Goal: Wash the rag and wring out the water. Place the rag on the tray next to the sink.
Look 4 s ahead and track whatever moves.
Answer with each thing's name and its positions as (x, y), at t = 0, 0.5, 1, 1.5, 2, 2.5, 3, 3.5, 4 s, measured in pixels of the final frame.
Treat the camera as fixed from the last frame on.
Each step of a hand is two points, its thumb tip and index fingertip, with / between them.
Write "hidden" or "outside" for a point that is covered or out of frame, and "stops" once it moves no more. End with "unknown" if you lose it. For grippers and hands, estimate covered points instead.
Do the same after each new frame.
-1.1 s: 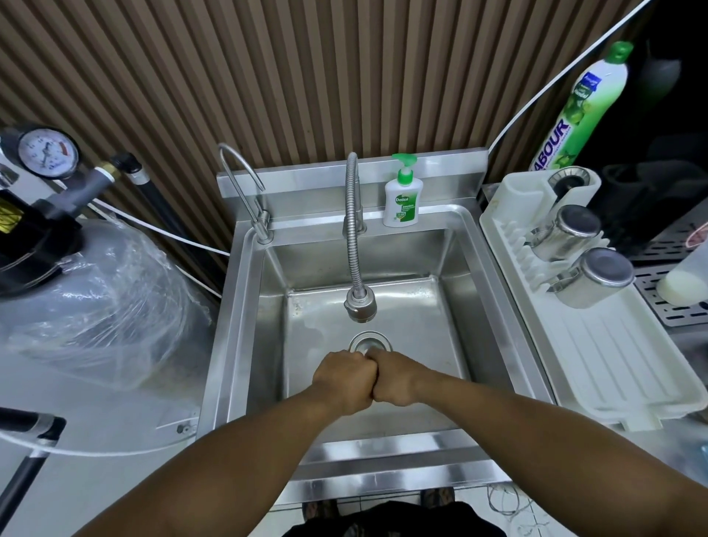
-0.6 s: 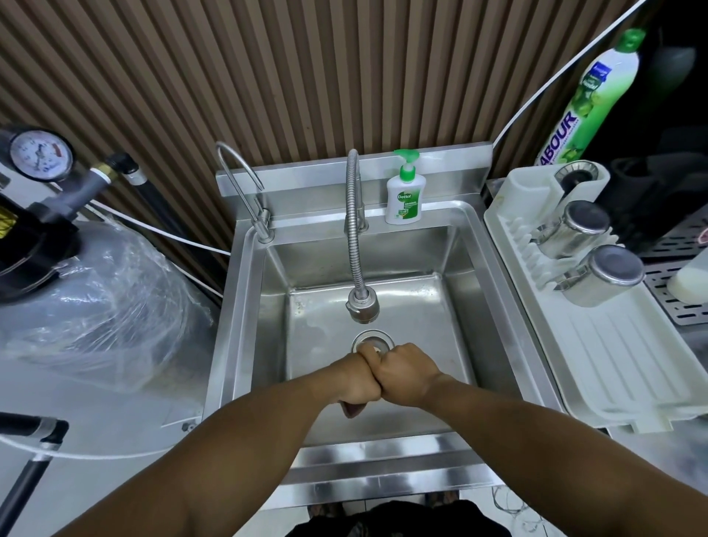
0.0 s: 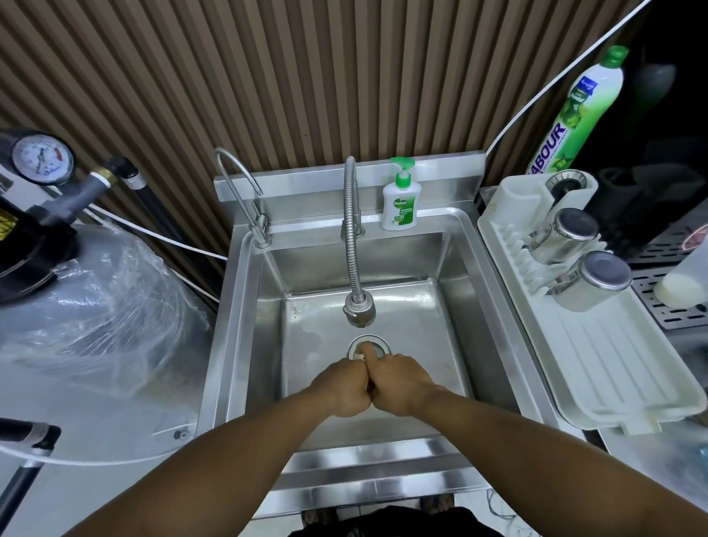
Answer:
brown rag: (363, 404) (376, 397) (378, 403) hidden hidden hidden (358, 382) (353, 369) (331, 376)
left hand: (362, 392)/(362, 388) (351, 375)/(360, 364) (358, 383)/(358, 368) (361, 387)/(365, 386) (365, 393)/(367, 396) (368, 407)/(374, 394) (359, 400)/(352, 385) (355, 374)/(354, 375) (314, 364)/(307, 349)
right hand: (376, 383)/(362, 351) (366, 401)/(364, 384) (367, 408)/(363, 395) (377, 373)/(359, 346) (384, 393)/(357, 358) (374, 391)/(359, 356) (369, 400)/(371, 378) (352, 405)/(342, 374) (358, 366)/(345, 364)

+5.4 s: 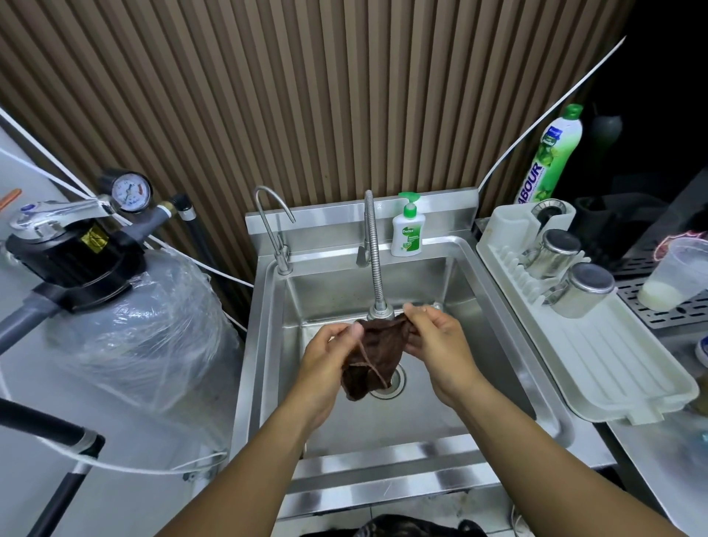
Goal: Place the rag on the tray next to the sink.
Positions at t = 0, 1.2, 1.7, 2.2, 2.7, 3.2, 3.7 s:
brown rag: (374, 354) (391, 330) (397, 328) (453, 322) (562, 344) (615, 357) (608, 349)
left hand: (360, 323)/(361, 329) (365, 295)/(370, 299) (356, 288)/(356, 287) (419, 287)/(422, 291) (523, 302)/(534, 311) (583, 313)/(591, 322) (616, 353)/(590, 324)
right hand: (403, 308)/(401, 323) (411, 319)/(417, 291) (431, 344)/(405, 292) (485, 316)/(480, 273) (603, 341)/(592, 300) (661, 351)/(637, 320) (617, 355)/(608, 330)

